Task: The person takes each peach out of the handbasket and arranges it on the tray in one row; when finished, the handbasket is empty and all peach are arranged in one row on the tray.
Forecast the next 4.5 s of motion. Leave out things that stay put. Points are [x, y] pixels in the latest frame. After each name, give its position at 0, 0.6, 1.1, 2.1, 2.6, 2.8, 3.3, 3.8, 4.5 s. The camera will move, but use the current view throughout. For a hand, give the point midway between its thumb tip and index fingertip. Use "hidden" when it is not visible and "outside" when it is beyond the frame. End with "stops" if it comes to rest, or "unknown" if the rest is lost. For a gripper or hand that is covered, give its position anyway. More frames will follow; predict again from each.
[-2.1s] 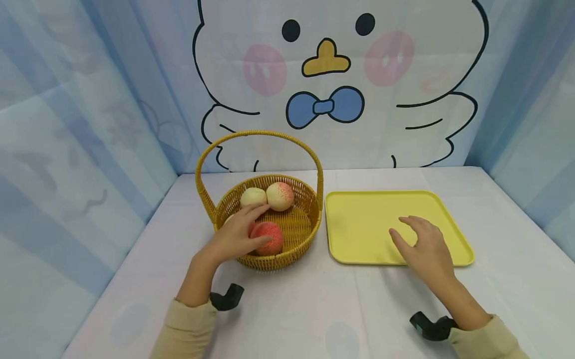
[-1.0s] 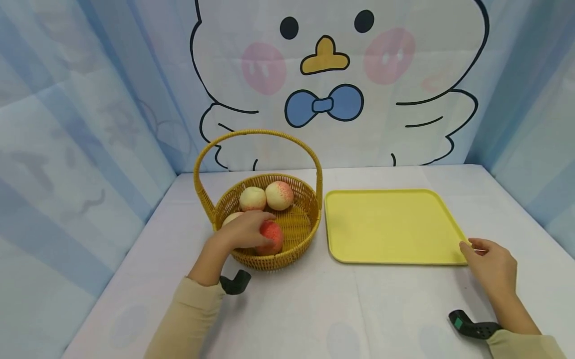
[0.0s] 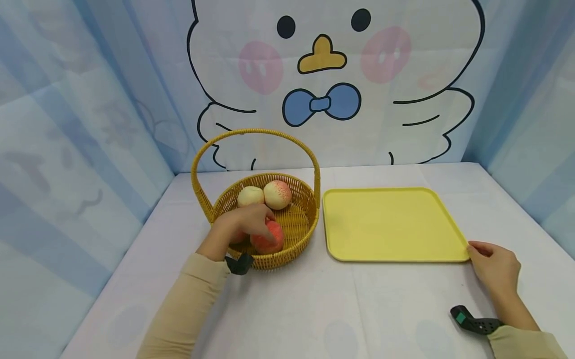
red peach: [267, 237] [270, 238] [279, 227] [336, 219] [355, 221] [357, 225] [358, 232] stops
left hand: [278, 230] [278, 231] [284, 221] [337, 214] [358, 219] [361, 222] [362, 227] [359, 228] [353, 230]

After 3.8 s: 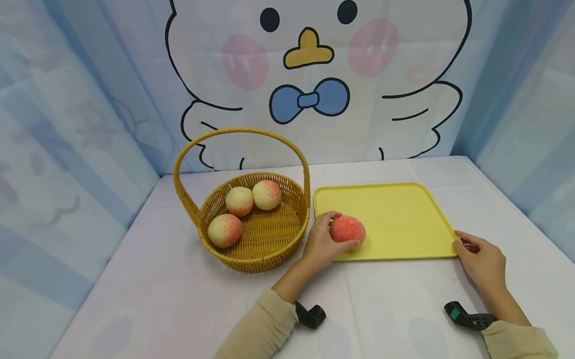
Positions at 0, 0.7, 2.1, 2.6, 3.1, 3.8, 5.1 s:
red peach: [347, 232] [347, 233] [364, 220] [380, 217] [394, 215] [405, 212] [416, 208]
left hand: [350, 227] [344, 229] [363, 217] [375, 215] [388, 214] [398, 211] [407, 206]

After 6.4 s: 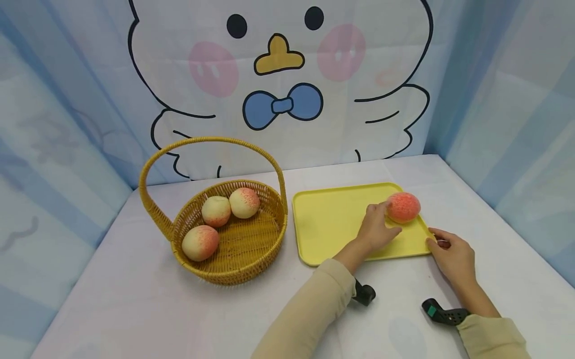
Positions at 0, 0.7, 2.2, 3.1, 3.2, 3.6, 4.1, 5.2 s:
left hand: [396, 214] [369, 226] [258, 242] [229, 230] [228, 230] [223, 232] [215, 235] [215, 238]

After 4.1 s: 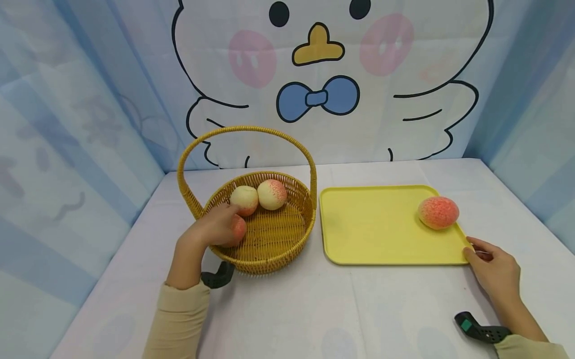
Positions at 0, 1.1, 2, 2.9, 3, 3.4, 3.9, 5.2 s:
pink and yellow peach: [231, 230] [231, 231] [257, 210] [324, 210] [334, 209] [360, 212] [366, 227] [357, 229]
left hand: [242, 225] [242, 228] [267, 211] [333, 210] [344, 210] [370, 211] [374, 224] [361, 226]

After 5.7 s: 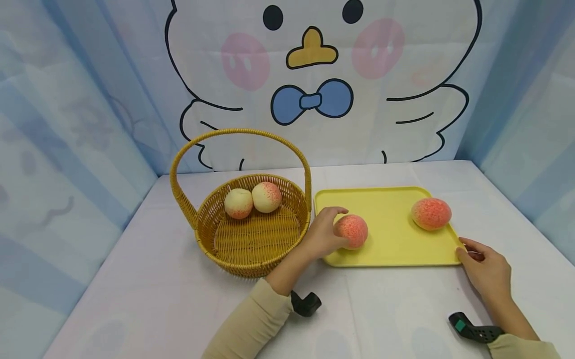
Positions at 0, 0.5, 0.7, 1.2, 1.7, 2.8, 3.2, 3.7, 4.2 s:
pink and yellow peach: [351, 231] [354, 229] [356, 229] [369, 224] [381, 221] [397, 216] stops
left hand: [350, 226] [354, 226] [357, 225] [370, 222] [381, 219] [399, 213] [400, 212] [391, 211] [363, 207]

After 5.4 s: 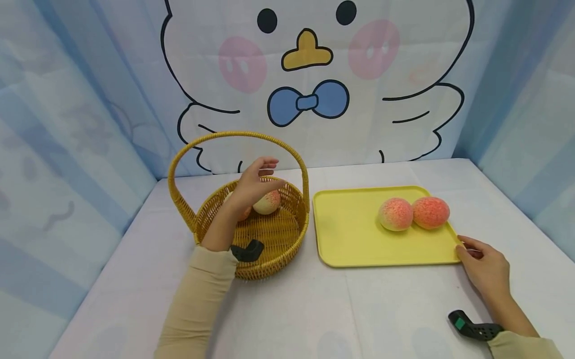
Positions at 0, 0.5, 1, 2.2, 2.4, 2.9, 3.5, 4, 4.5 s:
pink and yellow peach: [266, 199] [266, 199] [266, 199] [267, 199] [271, 196] [276, 186] [277, 190] [298, 199] [337, 199]
left hand: [283, 173] [275, 182] [275, 191] [276, 194] [281, 191] [284, 183] [283, 188] [304, 199] [341, 200]

